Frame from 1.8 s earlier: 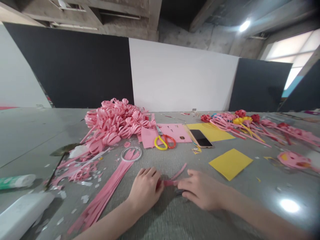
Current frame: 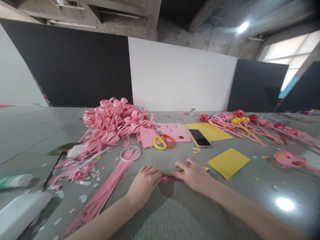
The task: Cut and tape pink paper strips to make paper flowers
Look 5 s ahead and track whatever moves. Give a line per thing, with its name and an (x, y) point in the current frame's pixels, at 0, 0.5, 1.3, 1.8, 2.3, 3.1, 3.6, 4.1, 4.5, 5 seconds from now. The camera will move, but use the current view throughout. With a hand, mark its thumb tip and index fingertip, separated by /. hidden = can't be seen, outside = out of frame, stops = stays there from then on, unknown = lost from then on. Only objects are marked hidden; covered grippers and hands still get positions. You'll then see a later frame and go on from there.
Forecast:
left hand: (162, 177)/(161, 182) (160, 178)/(166, 180) (160, 178)/(166, 180) (160, 180)/(168, 181) (158, 180)/(164, 185) stops

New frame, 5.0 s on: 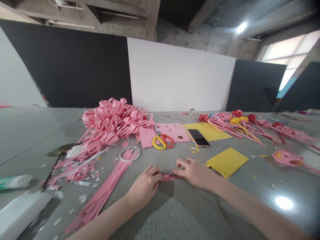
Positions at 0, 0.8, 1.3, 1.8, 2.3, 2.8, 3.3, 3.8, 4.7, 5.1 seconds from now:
pink paper strip: (168, 177) (169, 177) (163, 166) (172, 187) (170, 184) (169, 180) (170, 182) (168, 183) (167, 182) (164, 182)
yellow utility knife: (191, 170) (197, 169) (197, 170) (194, 190) (194, 191) (201, 170) (187, 173) (188, 168) (189, 171) (187, 173)
left hand: (157, 180)/(165, 184) (156, 180)/(164, 184) (157, 173)/(159, 174) (173, 183)/(174, 183) (172, 179)/(172, 179) (159, 181)/(165, 178) (157, 182)/(166, 178) (156, 182)/(163, 185) stops
right hand: (179, 173)/(176, 174) (184, 172)/(181, 172) (179, 170)/(182, 168) (177, 175)/(181, 179) (175, 176)/(180, 179) (184, 154)/(188, 155) (181, 175)/(174, 164) (180, 168)/(181, 163) (179, 172)/(175, 172) (177, 177)/(173, 177)

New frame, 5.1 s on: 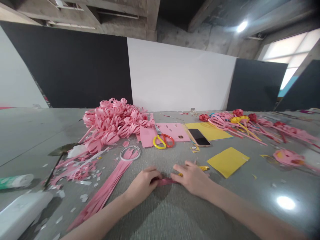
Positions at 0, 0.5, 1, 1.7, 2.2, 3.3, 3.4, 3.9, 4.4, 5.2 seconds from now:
pink paper strip: (165, 181) (164, 182) (164, 181) (165, 181) (166, 181) (168, 180) (168, 180) (169, 180) (167, 176) (165, 169)
yellow utility knife: (187, 172) (187, 173) (187, 174) (188, 174) (189, 174) (190, 175) (190, 175) (194, 174) (193, 175) (185, 192)
left hand: (158, 179)/(162, 184) (158, 179)/(163, 184) (159, 180)/(161, 184) (158, 180)/(161, 183) (158, 179)/(161, 183) (157, 183)/(169, 186) (157, 182)/(168, 186) (157, 184)/(166, 188) (155, 180)/(161, 181) (162, 171)/(163, 175)
right hand: (178, 177)/(174, 177) (177, 178)/(171, 175) (176, 178)/(171, 175) (178, 176)/(174, 175) (180, 177)/(173, 174) (180, 178)/(175, 176) (180, 178)/(176, 176) (183, 177)/(179, 175) (188, 178)/(178, 173) (174, 187)/(166, 176)

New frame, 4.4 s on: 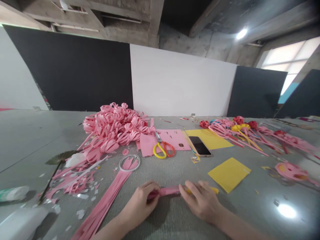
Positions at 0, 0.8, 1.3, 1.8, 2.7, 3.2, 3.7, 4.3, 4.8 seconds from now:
pink paper strip: (168, 191) (166, 184) (167, 188) (167, 188) (167, 187) (165, 194) (161, 195) (162, 204) (155, 192)
yellow utility knife: (195, 191) (188, 212) (187, 214) (186, 214) (185, 216) (185, 217) (185, 218) (186, 218) (185, 221)
left hand: (156, 195)/(162, 196) (164, 187)/(164, 190) (166, 190)/(168, 195) (167, 190)/(166, 196) (166, 189)/(168, 195) (166, 190)/(167, 194) (167, 195)/(165, 200) (167, 191)/(166, 200) (162, 187)/(164, 199)
right hand: (189, 194)/(180, 187) (176, 205)/(168, 192) (177, 208)/(166, 189) (176, 211)/(166, 189) (175, 212)/(165, 193) (176, 210)/(166, 196) (175, 208)/(166, 199) (175, 208)/(167, 197) (175, 212)/(163, 206)

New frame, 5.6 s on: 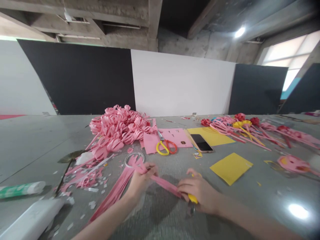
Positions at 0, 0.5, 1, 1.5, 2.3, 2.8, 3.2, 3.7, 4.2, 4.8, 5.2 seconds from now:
pink paper strip: (161, 182) (172, 191) (173, 187) stops
yellow utility knife: (193, 196) (197, 189) (195, 181) (194, 175) stops
left hand: (156, 167)/(156, 169) (164, 183)/(173, 184) (166, 193)/(173, 195) stops
right hand: (185, 194)/(180, 197) (195, 196)/(186, 195) (195, 189)/(188, 178) (185, 179)/(185, 181) (183, 181)/(179, 180) stops

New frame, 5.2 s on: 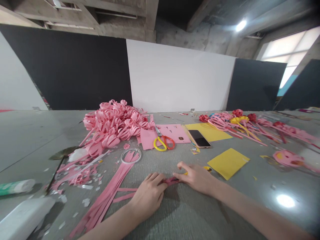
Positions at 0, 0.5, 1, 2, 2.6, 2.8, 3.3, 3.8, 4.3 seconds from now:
pink paper strip: (170, 181) (170, 181) (170, 181) (166, 183) (175, 193) (171, 196) (169, 199) (170, 199) (167, 198)
yellow utility knife: (190, 172) (195, 172) (197, 171) (197, 177) (197, 172) stops
left hand: (163, 189)/(170, 190) (163, 188)/(171, 188) (162, 188)/(171, 188) (165, 174)/(164, 172) (172, 187)/(174, 184) (174, 185)/(173, 189) (169, 176)/(169, 181) (156, 171)/(155, 163) (174, 189)/(173, 179)
right hand: (180, 177)/(174, 175) (185, 175)/(179, 174) (187, 175)/(181, 174) (188, 165)/(185, 160) (176, 177)/(178, 184) (173, 186)/(174, 192) (174, 180)/(175, 184) (180, 165)/(181, 171) (174, 172)/(178, 177)

